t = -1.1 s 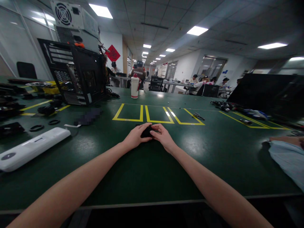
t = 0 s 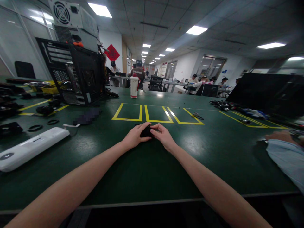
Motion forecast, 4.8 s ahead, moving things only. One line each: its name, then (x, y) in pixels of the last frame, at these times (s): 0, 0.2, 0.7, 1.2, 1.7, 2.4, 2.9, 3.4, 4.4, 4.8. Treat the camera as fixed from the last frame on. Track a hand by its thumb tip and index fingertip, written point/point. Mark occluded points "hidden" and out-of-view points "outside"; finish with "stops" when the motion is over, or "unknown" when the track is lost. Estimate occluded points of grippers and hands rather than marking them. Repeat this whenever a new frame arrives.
small black plastic part: (146, 132) (146, 132) (146, 132) (146, 132) (138, 132) stops
right hand: (151, 131)/(151, 128) (151, 131)/(150, 126) (151, 131)/(150, 126) (150, 131)/(149, 127) (143, 134)/(143, 128) stops

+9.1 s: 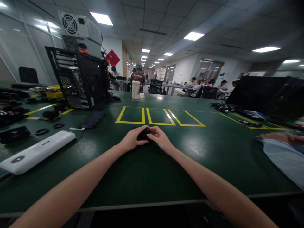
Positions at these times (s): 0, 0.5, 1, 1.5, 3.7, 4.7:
small black plastic part: (144, 134) (144, 134) (144, 134) (147, 133) (69, 208) (151, 132)
right hand: (149, 135)/(148, 130) (149, 135)/(148, 130) (149, 137)/(149, 132) (149, 140)/(151, 132) (61, 225)/(80, 192) (154, 135)/(154, 127)

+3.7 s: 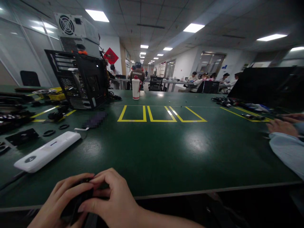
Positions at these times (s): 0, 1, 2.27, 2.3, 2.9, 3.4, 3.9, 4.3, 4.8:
small black plastic part: (80, 201) (152, 130) stops
left hand: (84, 203)/(90, 186) (156, 138)/(156, 122) (155, 138)/(156, 123) stops
right hand: (75, 215)/(89, 187) (155, 132)/(155, 125) (155, 131)/(154, 127) (155, 131)/(154, 127) (155, 131)/(154, 127) (155, 129)/(153, 127) (155, 129)/(154, 127) (156, 130)/(154, 128) (155, 133)/(153, 126)

